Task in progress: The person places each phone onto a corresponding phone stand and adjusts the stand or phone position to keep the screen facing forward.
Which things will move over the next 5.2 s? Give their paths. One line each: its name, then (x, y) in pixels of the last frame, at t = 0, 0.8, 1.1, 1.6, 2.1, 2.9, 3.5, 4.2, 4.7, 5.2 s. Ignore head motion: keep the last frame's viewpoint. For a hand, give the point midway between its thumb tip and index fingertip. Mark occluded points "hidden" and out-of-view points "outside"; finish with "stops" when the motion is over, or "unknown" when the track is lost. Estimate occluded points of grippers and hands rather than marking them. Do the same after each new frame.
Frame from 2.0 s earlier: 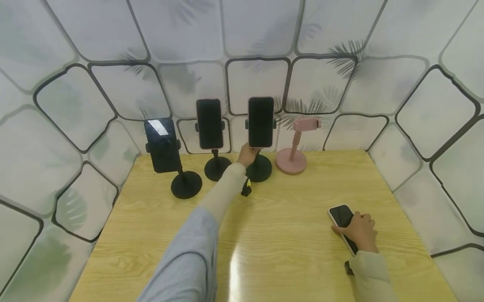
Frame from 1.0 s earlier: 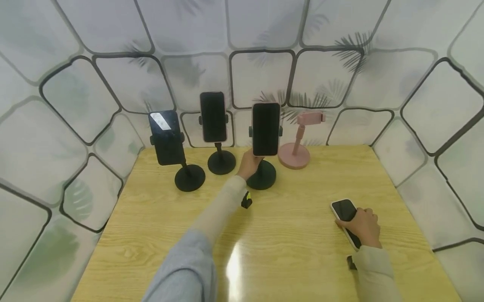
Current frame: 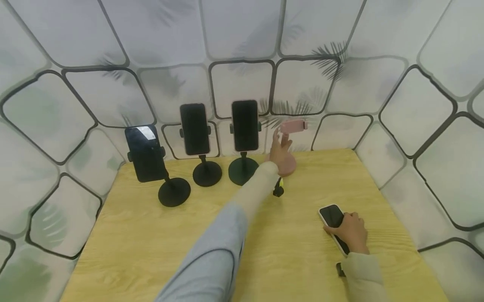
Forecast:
pink phone stand: (285, 146) (273, 187) (267, 195) (266, 196) (267, 197) (266, 201) stops
phone in white case: (337, 227) (337, 227) (335, 225) (331, 206) (293, 185) (275, 184) (276, 184) (278, 182) (275, 184) (273, 183)
right hand: (334, 224) (333, 222) (332, 218) (328, 196) (291, 174) (271, 172) (271, 172) (273, 170) (271, 171) (269, 170)

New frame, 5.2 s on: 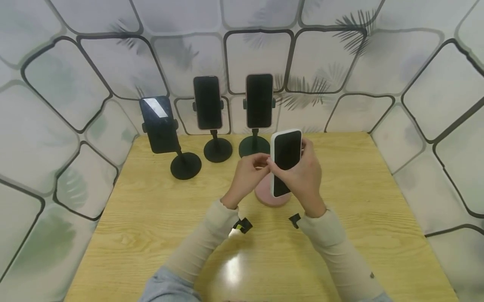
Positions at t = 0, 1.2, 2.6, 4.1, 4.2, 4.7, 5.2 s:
pink phone stand: (274, 182) (276, 182) (273, 183) (275, 181) (275, 181) (280, 181) (286, 169)
phone in white case: (286, 163) (286, 162) (281, 159) (284, 157) (284, 156) (286, 157) (293, 142)
left hand: (273, 162) (269, 163) (263, 165) (282, 170) (282, 170) (278, 165) (290, 144)
right hand: (282, 150) (282, 148) (278, 145) (282, 141) (282, 141) (293, 146) (335, 164)

